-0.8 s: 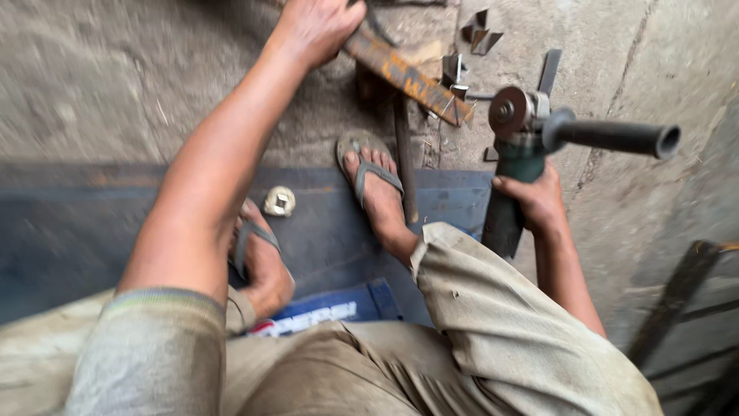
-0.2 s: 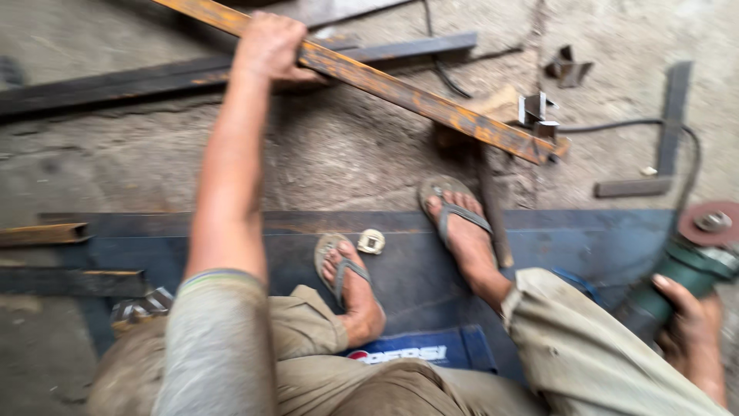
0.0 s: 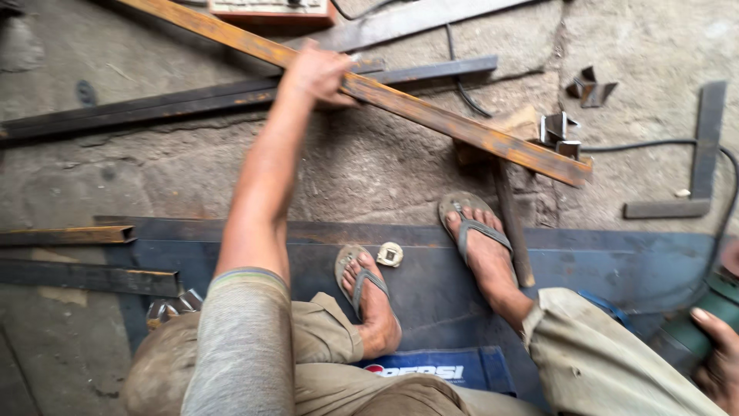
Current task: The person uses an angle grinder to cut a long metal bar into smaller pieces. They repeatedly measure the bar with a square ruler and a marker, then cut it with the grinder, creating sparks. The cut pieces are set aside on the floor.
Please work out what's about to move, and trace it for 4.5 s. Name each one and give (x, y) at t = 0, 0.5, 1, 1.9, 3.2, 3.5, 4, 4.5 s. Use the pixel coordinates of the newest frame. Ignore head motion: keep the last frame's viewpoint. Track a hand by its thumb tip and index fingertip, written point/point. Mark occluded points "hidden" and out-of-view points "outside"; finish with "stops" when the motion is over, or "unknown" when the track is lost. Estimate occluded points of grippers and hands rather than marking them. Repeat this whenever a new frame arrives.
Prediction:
green angle grinder: (710, 314) (705, 286) outside (666, 250) (662, 240) (663, 240) (658, 237) (660, 233)
long rusty orange metal bar: (335, 79) (386, 129) (387, 170) (412, 186) (414, 184) (415, 181) (419, 184) (422, 183)
left hand: (353, 93)/(347, 64) (463, 142)/(455, 115) (401, 190)/(392, 166) (467, 206)/(443, 182) (471, 203)/(449, 179) (471, 202)/(450, 177) (467, 200)/(450, 172) (468, 198)/(452, 171)
right hand: (706, 319)/(715, 310) (659, 280)/(663, 281) (714, 317)/(720, 297) (639, 268)/(666, 244) (635, 260)/(661, 240) (635, 258)/(660, 238) (630, 257)/(656, 239) (629, 254)/(655, 235)

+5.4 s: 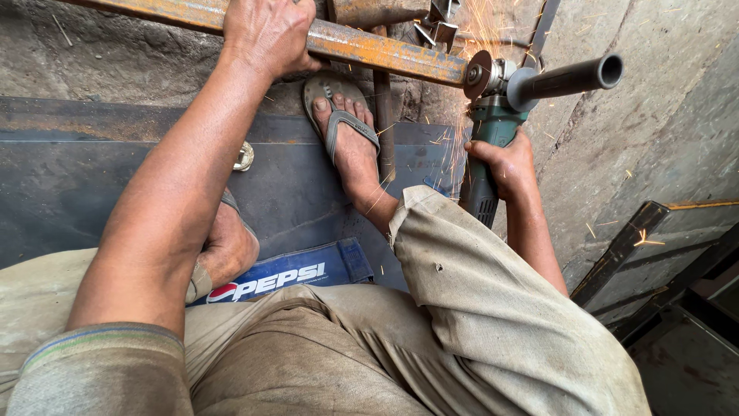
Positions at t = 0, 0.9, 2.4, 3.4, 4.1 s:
green angle grinder: (495, 127) (496, 124) (513, 179) (528, 156) (535, 167)
long rusty orange metal bar: (248, 23) (235, 11) (286, 13) (354, 1) (354, 1)
left hand: (316, 65)/(297, 13) (316, 68)/(293, 24) (323, 72)/outside (466, 206)/(460, 155) (342, 108)/(379, 67)
right hand: (469, 148)/(491, 129) (474, 143)/(494, 125) (504, 183)/(494, 175) (536, 162)/(520, 143) (515, 162)/(521, 169)

